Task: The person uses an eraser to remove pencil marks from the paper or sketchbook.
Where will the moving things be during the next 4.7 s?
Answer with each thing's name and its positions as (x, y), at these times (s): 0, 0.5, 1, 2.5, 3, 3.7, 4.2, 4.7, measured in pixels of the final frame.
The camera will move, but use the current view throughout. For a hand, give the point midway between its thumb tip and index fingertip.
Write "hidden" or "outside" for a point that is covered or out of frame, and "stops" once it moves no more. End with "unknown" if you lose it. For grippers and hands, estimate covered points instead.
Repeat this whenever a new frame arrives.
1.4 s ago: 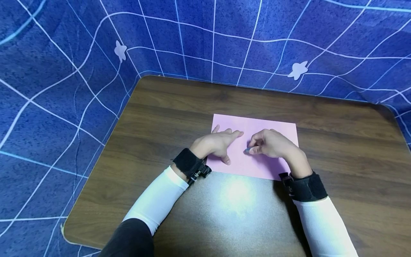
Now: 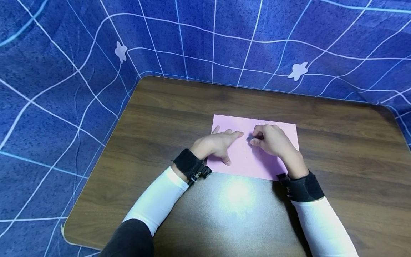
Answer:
small blue eraser: (250, 138) (254, 134) (248, 139) (246, 147) (252, 140) (251, 142) (249, 152) (251, 146)
right hand: (248, 141) (251, 137) (245, 141) (245, 148) (249, 141) (248, 144) (247, 153) (249, 149)

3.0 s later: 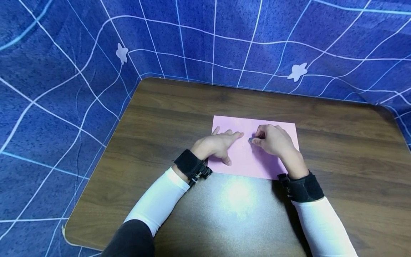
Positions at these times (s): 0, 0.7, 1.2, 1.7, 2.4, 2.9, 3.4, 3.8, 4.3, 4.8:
small blue eraser: (252, 140) (251, 142) (249, 152) (251, 146) (252, 141) (250, 144) (248, 152) (259, 136) (250, 142) (255, 138)
right hand: (249, 141) (248, 144) (248, 153) (250, 150) (249, 144) (249, 146) (247, 154) (256, 138) (248, 144) (253, 139)

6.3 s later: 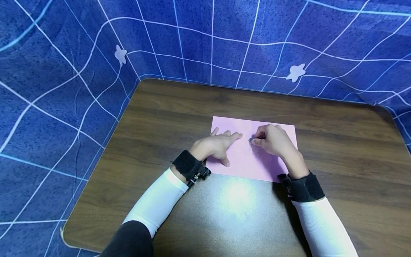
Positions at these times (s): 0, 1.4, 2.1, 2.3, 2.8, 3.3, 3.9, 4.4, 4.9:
small blue eraser: (252, 139) (250, 140) (253, 140) (256, 137) (256, 136) (250, 140) (249, 144) (260, 136) (258, 138)

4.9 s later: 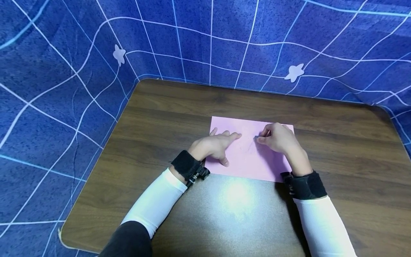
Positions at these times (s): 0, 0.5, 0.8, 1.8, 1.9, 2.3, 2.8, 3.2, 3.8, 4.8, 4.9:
small blue eraser: (257, 138) (250, 140) (259, 136) (265, 135) (264, 135) (255, 138) (261, 137) (265, 137) (262, 136) (265, 137) (264, 141)
right hand: (255, 139) (250, 141) (256, 138) (263, 137) (262, 138) (253, 140) (259, 139) (264, 139) (260, 138) (262, 138) (262, 142)

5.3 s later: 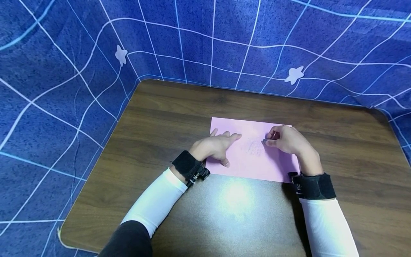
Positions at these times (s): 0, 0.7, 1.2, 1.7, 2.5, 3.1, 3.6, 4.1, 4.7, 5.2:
small blue eraser: (265, 141) (265, 144) (265, 144) (265, 143) (267, 138) (266, 140) (266, 139) (265, 138) (250, 139) (256, 140)
left hand: (231, 150) (242, 151) (244, 155) (241, 150) stops
right hand: (263, 141) (263, 146) (262, 145) (262, 145) (264, 140) (263, 141) (262, 140) (263, 138) (248, 139) (254, 142)

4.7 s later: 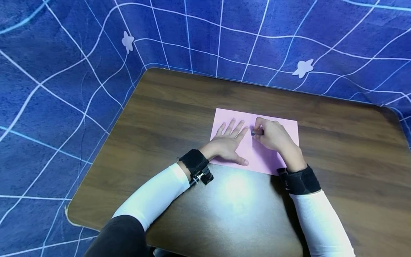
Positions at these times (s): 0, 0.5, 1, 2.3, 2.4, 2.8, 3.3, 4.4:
small blue eraser: (254, 133) (260, 134) (257, 132) (271, 133) (269, 133) (252, 135) (274, 136) (272, 136)
right hand: (252, 133) (258, 136) (255, 133) (267, 134) (267, 134) (248, 136) (269, 138) (268, 138)

